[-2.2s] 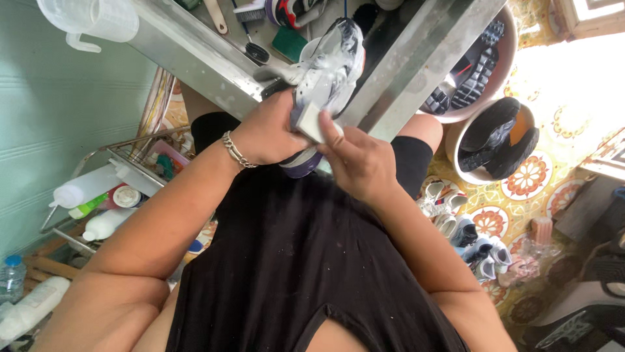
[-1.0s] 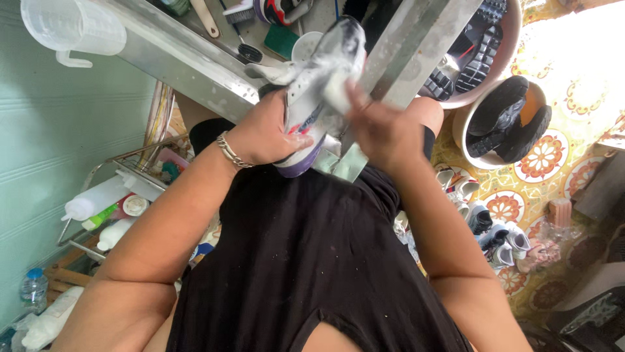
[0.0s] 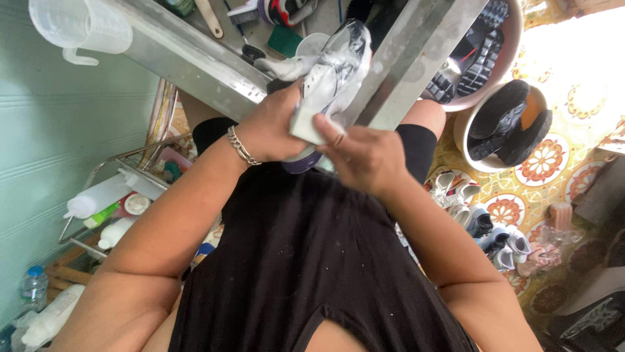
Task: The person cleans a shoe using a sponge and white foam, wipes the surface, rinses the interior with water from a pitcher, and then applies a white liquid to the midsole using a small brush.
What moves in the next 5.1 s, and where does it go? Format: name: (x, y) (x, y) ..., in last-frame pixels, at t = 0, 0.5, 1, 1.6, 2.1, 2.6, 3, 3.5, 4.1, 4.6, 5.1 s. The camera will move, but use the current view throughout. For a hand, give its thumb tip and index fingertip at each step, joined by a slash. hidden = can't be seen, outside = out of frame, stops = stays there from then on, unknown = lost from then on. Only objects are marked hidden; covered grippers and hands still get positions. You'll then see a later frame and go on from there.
grey sneaker with navy, red and purple trim: (327, 86) (330, 85) (331, 82) (337, 78) (344, 73) (347, 71) (338, 71) (343, 74) stops
white scrub brush: (311, 127) (310, 130) (319, 126) (325, 134) (336, 133) (338, 141) (353, 124) (364, 121) (341, 141) (357, 139) (359, 140)
left hand: (326, 138)/(320, 84) (325, 150)/(311, 110) (334, 151)/(324, 100) (332, 152)/(329, 98) (342, 147)/(338, 114) (341, 149)/(334, 125) (351, 151)/(327, 131) (353, 155)/(335, 130) (358, 160)/(338, 134) (357, 157)/(338, 135) (355, 149)/(345, 138)
right hand: (336, 136)/(327, 114) (346, 133)/(332, 110) (351, 131)/(342, 109) (349, 148)/(344, 121) (358, 147)/(351, 122) (356, 154)/(352, 130) (363, 144)/(362, 117) (366, 141)/(363, 113) (364, 138)/(354, 125) (375, 148)/(376, 123) (376, 153)/(378, 127)

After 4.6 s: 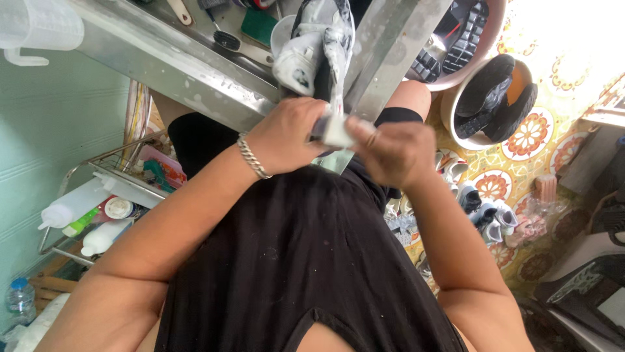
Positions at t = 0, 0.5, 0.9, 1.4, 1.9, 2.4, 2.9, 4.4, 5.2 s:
grey sneaker with navy, red and purple trim: (317, 61) (321, 61) (326, 62) (327, 61) (328, 60) (319, 56) (308, 64) (245, 43) outside
white scrub brush: (338, 130) (340, 131) (362, 114) (352, 122) (342, 129) (340, 118) (363, 95) (360, 31) (351, 23)
left hand: (339, 149)/(318, 127) (336, 141)/(325, 130) (341, 141)/(328, 130) (334, 140)/(331, 123) (335, 137)/(332, 119) (335, 135)/(327, 120) (320, 152)/(311, 143) (190, 45)/(255, 25) outside
right hand: (357, 138)/(356, 112) (358, 144)/(358, 117) (362, 137)/(365, 109) (358, 144)/(358, 117) (354, 146)/(355, 119) (350, 142)/(352, 116) (370, 121)/(377, 92) (308, 71)/(326, 52) (246, 34)/(245, 21)

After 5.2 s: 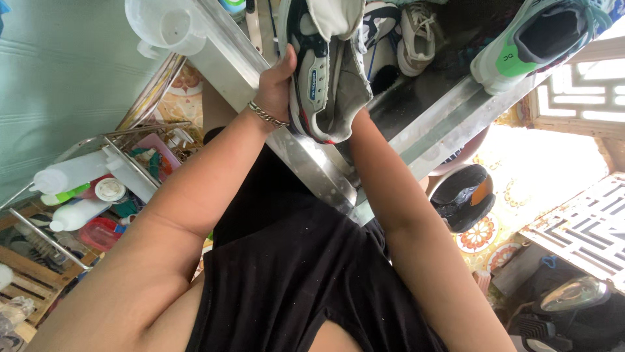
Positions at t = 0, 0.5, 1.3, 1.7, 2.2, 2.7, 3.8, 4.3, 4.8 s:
grey sneaker with navy, red and purple trim: (325, 64) (360, 85) (406, 122) (405, 121) (403, 120) (401, 117) (409, 128) (415, 132) (420, 136)
white scrub brush: (434, 131) (431, 125) (439, 133) (407, 149) (439, 128) (411, 142) (430, 152) (407, 163) (436, 162)
left hand: (290, 47)/(323, 45) (346, 58)/(360, 53) (423, 99)/(417, 104) (421, 94)/(418, 100) (419, 91)/(418, 98) (419, 86)/(415, 98) (425, 108)/(415, 108) (432, 113)/(421, 115) (433, 127)/(431, 112)
right hand: (318, 85)/(318, 74) (429, 158)/(433, 128) (442, 156)/(440, 142) (422, 166)/(423, 147) (444, 146)/(442, 128) (423, 158)/(420, 139) (447, 171)/(443, 154) (421, 175)/(417, 162) (443, 180)/(440, 166)

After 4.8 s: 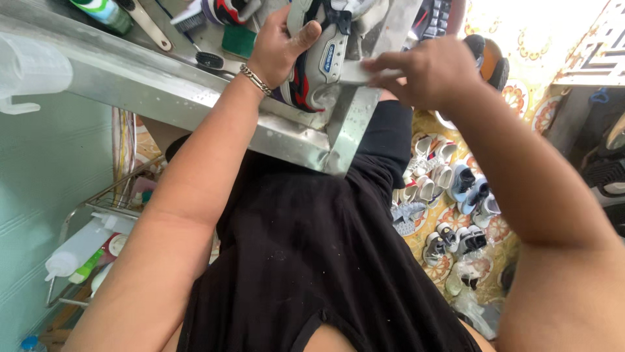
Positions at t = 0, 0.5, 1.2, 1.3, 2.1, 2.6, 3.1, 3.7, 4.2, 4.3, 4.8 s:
grey sneaker with navy, red and purple trim: (320, 54) (327, 58) (324, 61) (324, 60) (312, 55) (315, 50) (314, 40) (307, 42) (308, 44) (310, 40) (306, 48)
white scrub brush: (359, 72) (342, 102) (335, 107) (335, 108) (341, 68) (335, 79) (351, 47) (320, 82) (345, 47) (320, 77) (327, 99)
left hand: (318, 36)/(323, 21) (325, 47)/(321, 24) (322, 47)/(317, 26) (320, 45)/(315, 27) (305, 18)/(302, 31) (306, 13)/(298, 33) (297, 7)/(293, 34) (295, 7)/(293, 31) (293, 2)/(299, 33) outside/(298, 31) (295, 7)/(288, 37)
right hand: (375, 87)/(367, 74) (346, 112)/(344, 100) (347, 104)/(348, 104) (350, 112)/(350, 110) (349, 81)/(350, 69) (356, 88)/(345, 67) (362, 66)/(349, 51) (342, 79)/(332, 66) (361, 59)/(353, 43) (347, 79)/(330, 63) (339, 129)/(336, 123)

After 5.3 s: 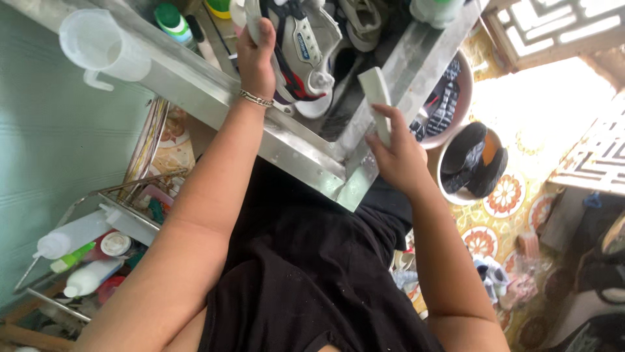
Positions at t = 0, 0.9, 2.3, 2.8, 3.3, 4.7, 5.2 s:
grey sneaker with navy, red and purple trim: (301, 47) (290, 29) outside outside (269, 5) (266, 11) (242, 20)
left hand: (269, 26)/(274, 40) outside/(276, 7) outside outside outside outside outside
right hand: (369, 141)/(375, 113) outside (354, 35)/outside (337, 43)/(354, 21) (342, 16)/outside unknown

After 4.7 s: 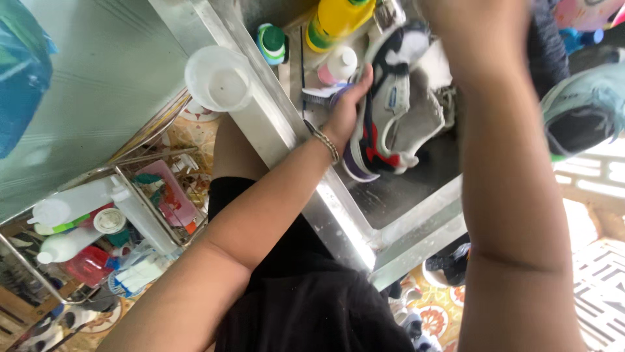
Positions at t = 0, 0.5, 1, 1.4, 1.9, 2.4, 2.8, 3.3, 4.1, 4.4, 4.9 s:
grey sneaker with navy, red and purple trim: (395, 103) (364, 92) (359, 100) (364, 102) (373, 104) (383, 107) (403, 101) (413, 88) (409, 88) (407, 89) (403, 90)
thin blue paintbrush: hidden (391, 137) (391, 137) (403, 133) (419, 127) (436, 121) (496, 166) (462, 145) (482, 134) (475, 136) (477, 132)
left hand: (368, 67)/(396, 74) (332, 41)/(359, 45) (332, 45)/(363, 51) (332, 48)/(358, 57) unknown

